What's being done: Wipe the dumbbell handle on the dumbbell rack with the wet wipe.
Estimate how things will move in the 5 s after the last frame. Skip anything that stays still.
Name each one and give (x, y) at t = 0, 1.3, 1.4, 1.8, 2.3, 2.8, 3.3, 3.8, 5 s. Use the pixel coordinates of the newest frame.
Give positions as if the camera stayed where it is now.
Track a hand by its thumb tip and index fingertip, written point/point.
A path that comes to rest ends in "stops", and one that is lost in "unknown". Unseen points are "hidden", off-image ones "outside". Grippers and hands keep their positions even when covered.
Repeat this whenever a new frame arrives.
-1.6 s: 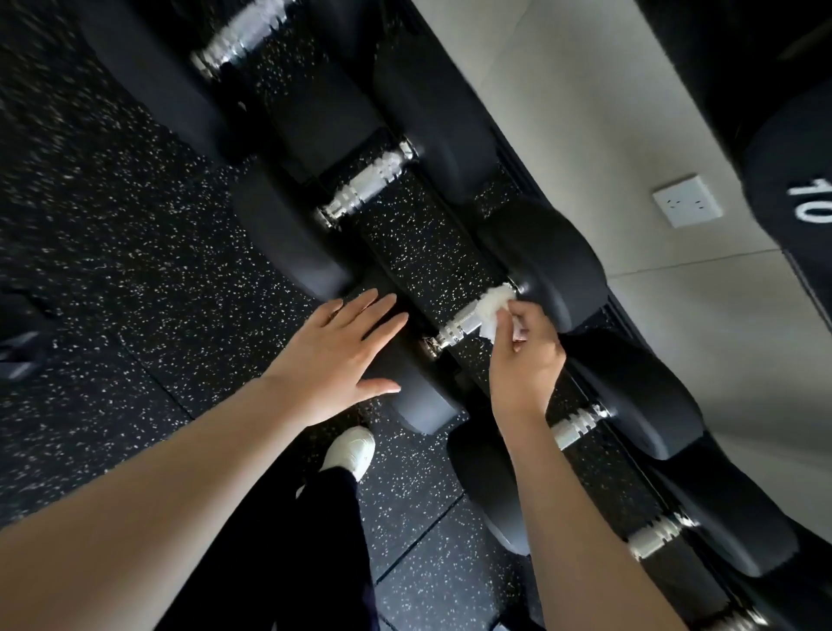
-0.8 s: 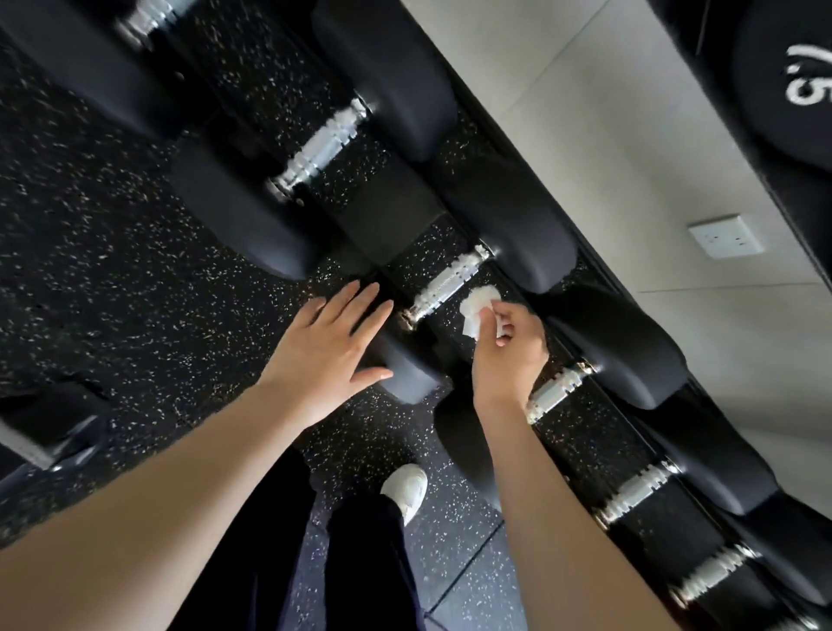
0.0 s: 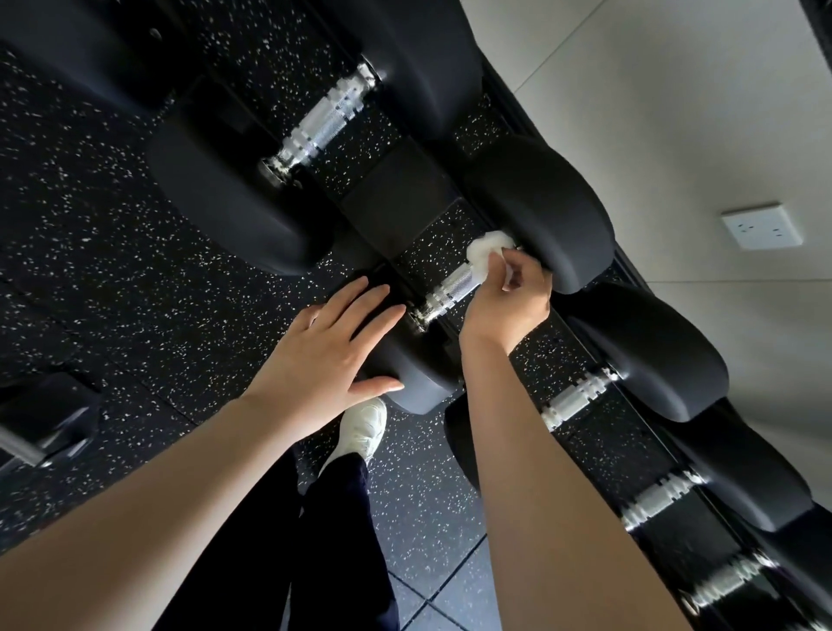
white wet wipe: (489, 251) (464, 293) (485, 277) (507, 261) (506, 266) (506, 267) (471, 297) (439, 322) (416, 299)
right hand: (497, 254)/(500, 252) (469, 309)/(469, 300) (490, 294)/(492, 283) (502, 272)/(514, 261) (492, 268)/(509, 259) (485, 273)/(509, 265) (454, 303)/(474, 294) (426, 337)/(443, 317) (411, 302)/(412, 288)

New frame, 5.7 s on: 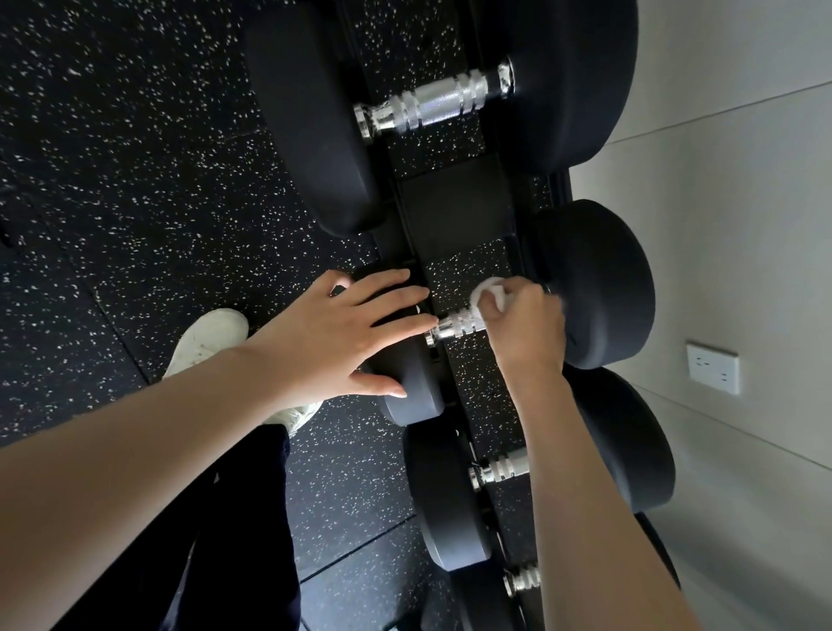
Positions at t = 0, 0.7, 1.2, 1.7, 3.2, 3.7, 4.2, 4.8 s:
white wet wipe: (487, 295) (511, 286) (468, 303) (485, 278) (401, 89) (380, 122) (473, 103) (493, 117)
left hand: (404, 379)/(425, 312) (404, 381)/(424, 312) (405, 382)/(426, 311) (396, 323)/(410, 227) (311, 159)/(344, 77) (318, 144)/(344, 75) stops
right hand: (489, 291)/(492, 295) (511, 284)/(516, 288) (470, 301)/(476, 298) (487, 276)/(496, 281) (406, 98)/(414, 91) (379, 130)/(386, 131) (468, 127)/(475, 111) (459, 123)/(492, 108)

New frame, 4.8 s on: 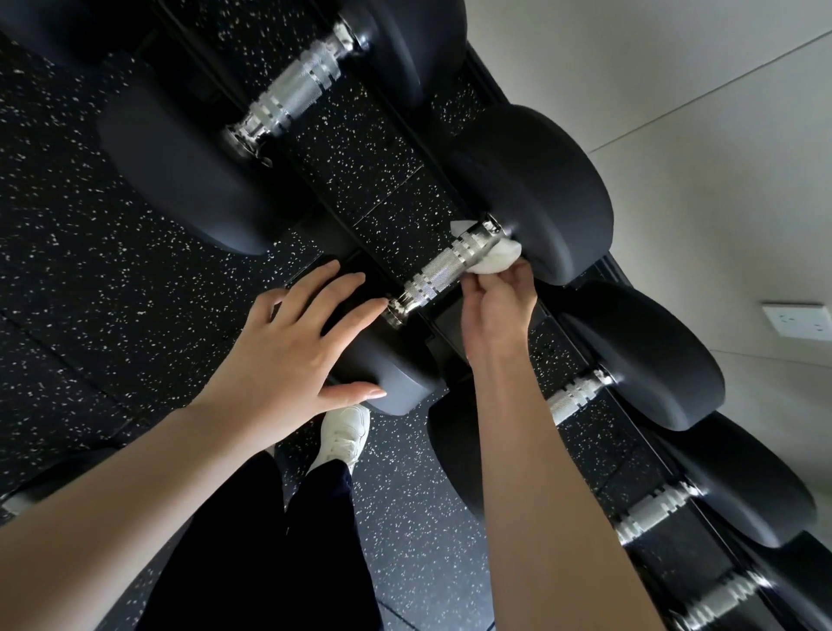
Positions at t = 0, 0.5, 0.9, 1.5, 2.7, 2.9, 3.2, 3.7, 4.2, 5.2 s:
white wet wipe: (494, 254) (478, 261) (440, 290) (418, 311) (394, 282) (400, 277) (447, 238) (466, 226) (457, 234) (324, 38)
left hand: (377, 383)/(371, 301) (378, 379)/(371, 300) (379, 379)/(371, 298) (377, 383)/(373, 301) (366, 367)/(357, 279) (366, 366)/(357, 280) (362, 362)/(358, 281) (367, 367)/(358, 282) (307, 325)/(282, 245) (191, 204)/(204, 110)
right hand: (467, 268)/(491, 248) (449, 271)/(478, 250) (413, 303)/(440, 279) (408, 325)/(418, 311) (393, 283)/(394, 296) (401, 277)/(398, 282) (447, 227)/(451, 227) (472, 224)/(475, 219) (461, 236)/(468, 228) (325, 40)/(339, 41)

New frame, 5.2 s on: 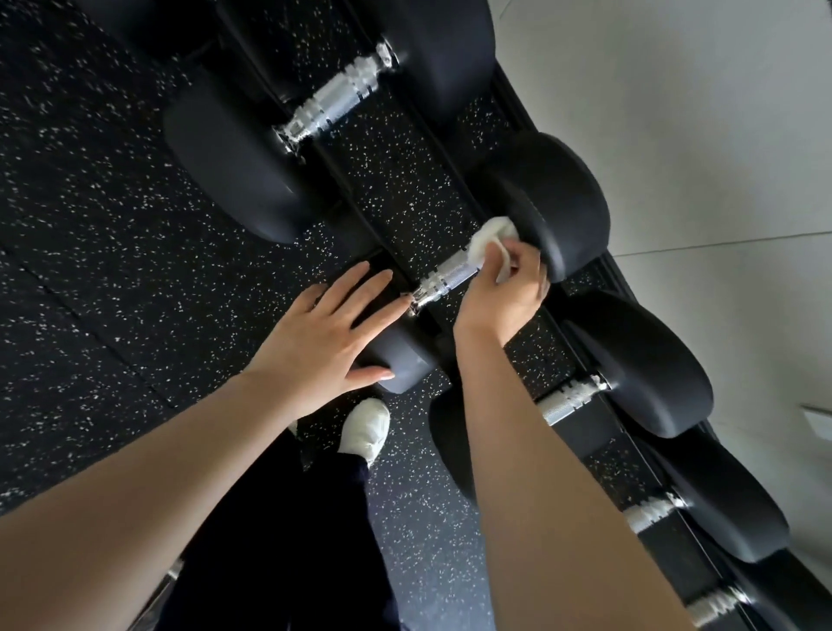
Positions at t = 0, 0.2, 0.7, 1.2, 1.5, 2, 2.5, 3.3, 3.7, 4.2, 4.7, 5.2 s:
white wet wipe: (491, 242) (498, 242) (447, 261) (424, 304) (438, 296) (495, 256) (504, 256) (470, 276) (435, 303) (424, 293) (410, 283) (408, 279)
right hand: (494, 247)/(501, 244) (500, 250)/(506, 243) (454, 269)/(458, 260) (427, 313)/(427, 313) (443, 308)/(445, 301) (500, 268)/(504, 256) (489, 265)/(505, 255) (443, 289)/(463, 270) (412, 317)/(426, 297) (424, 312)/(424, 297) (410, 292)/(410, 274) (406, 283)/(406, 270)

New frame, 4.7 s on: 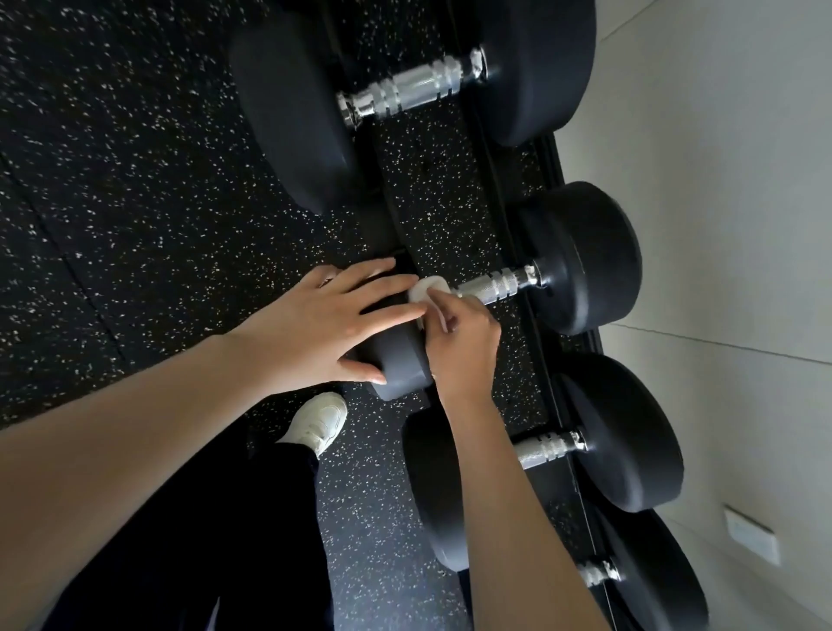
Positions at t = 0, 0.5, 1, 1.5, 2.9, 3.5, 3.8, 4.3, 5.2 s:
white wet wipe: (429, 294) (427, 289) (441, 284) (507, 259) (450, 159) (463, 47) (446, 54) (363, 102) (470, 100)
left hand: (380, 376)/(417, 302) (376, 370)/(410, 288) (378, 366)/(409, 287) (379, 367)/(410, 285) (326, 185)/(334, 116) (302, 120)/(323, 65) stops
right hand: (427, 302)/(431, 285) (425, 292)/(427, 279) (442, 280)/(445, 285) (510, 255)/(512, 258) (455, 167)/(461, 171) (467, 56)/(472, 59) (451, 64)/(456, 60) (364, 117)/(368, 112) (464, 114)/(471, 106)

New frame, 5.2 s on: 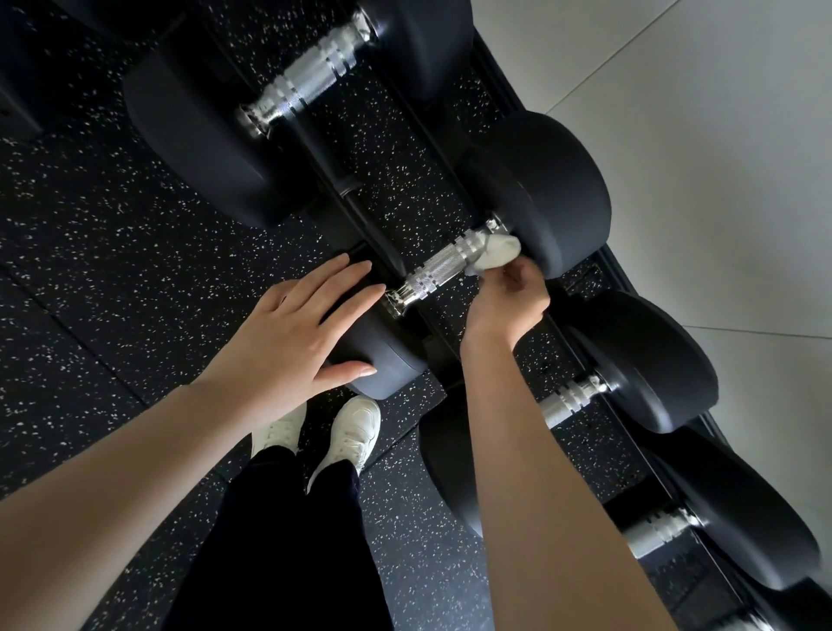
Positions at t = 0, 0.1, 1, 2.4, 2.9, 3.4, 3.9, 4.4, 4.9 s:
white wet wipe: (495, 251) (496, 250) (491, 260) (454, 281) (416, 301) (417, 309) (405, 297) (390, 276) (392, 277)
right hand: (493, 266)/(497, 255) (492, 264)/(495, 255) (469, 270)/(481, 250) (447, 287)/(458, 276) (407, 318)/(421, 298) (408, 322)/(420, 311) (397, 306)/(401, 297) (391, 284)/(390, 277) (385, 269)/(391, 274)

